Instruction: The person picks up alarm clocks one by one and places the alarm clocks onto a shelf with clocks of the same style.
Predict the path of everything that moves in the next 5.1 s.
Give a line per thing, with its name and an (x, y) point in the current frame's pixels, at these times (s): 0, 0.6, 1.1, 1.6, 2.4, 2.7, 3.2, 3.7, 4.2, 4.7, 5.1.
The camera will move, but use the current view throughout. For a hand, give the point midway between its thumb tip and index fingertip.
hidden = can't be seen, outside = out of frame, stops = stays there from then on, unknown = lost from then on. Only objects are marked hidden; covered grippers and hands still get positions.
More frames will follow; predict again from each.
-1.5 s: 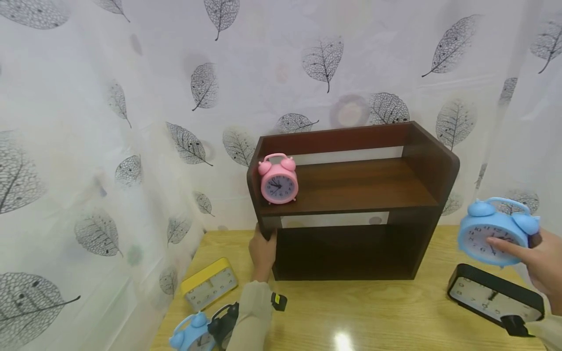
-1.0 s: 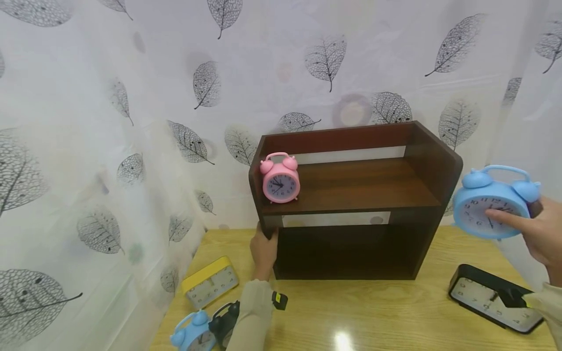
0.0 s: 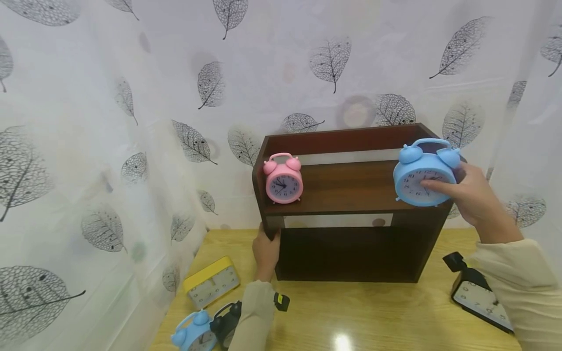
blue twin-bell alarm clock: (425, 177) (386, 175) (367, 174) (350, 174) (332, 178) (329, 179) (325, 178) stops
right hand: (426, 170) (388, 167) (368, 168) (352, 168) (334, 173) (330, 174) (327, 172) stops

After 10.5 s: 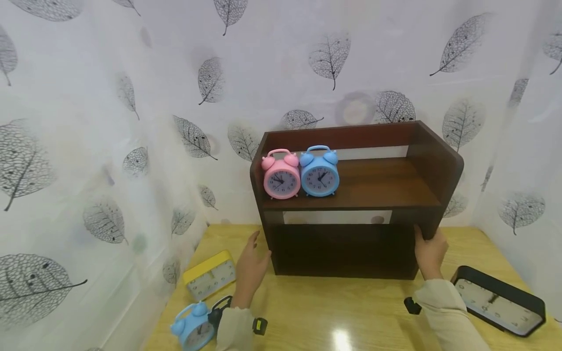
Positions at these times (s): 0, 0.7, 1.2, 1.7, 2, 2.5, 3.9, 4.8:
black twin-bell alarm clock: (222, 313) (222, 313) (222, 313) (222, 313) (234, 314) (236, 312) (241, 304) (242, 300)
left hand: (264, 241) (251, 257) (248, 282) (251, 300) (247, 307) (247, 303) (239, 294) (233, 296)

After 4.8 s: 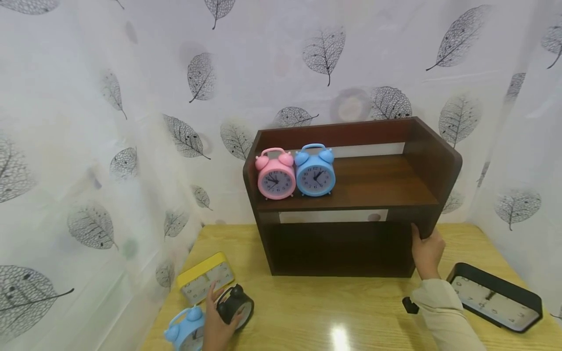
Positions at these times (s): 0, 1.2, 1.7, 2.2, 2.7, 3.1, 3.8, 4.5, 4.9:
left hand: (228, 299) (228, 304) (231, 305) (234, 305) (235, 305) (237, 307) (238, 310) (240, 310) (242, 304)

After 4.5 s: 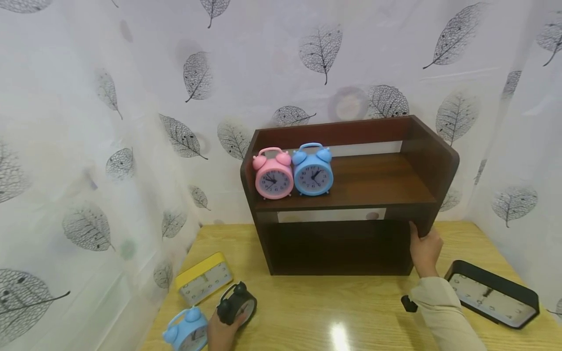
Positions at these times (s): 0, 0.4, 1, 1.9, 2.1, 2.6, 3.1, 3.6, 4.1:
black twin-bell alarm clock: (237, 306) (239, 301) (260, 279) (315, 242) (325, 231) (353, 203) (362, 192) (366, 184) (365, 181)
left hand: (239, 310) (241, 304) (262, 281) (317, 244) (327, 233) (353, 206) (363, 191) (365, 181) (362, 177)

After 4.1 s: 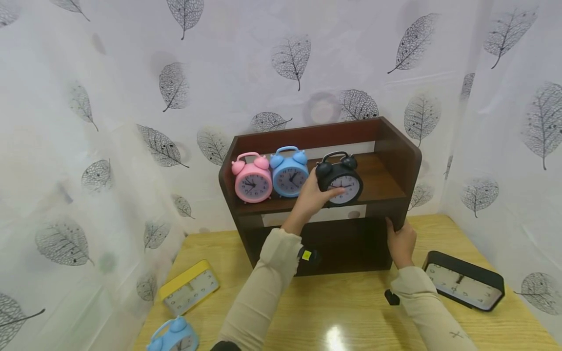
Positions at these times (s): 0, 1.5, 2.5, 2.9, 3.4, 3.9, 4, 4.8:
black twin-bell alarm clock: (339, 180) (356, 171) (366, 165) (372, 164) stops
left hand: (336, 177) (354, 168) (363, 161) (369, 159) (373, 158) stops

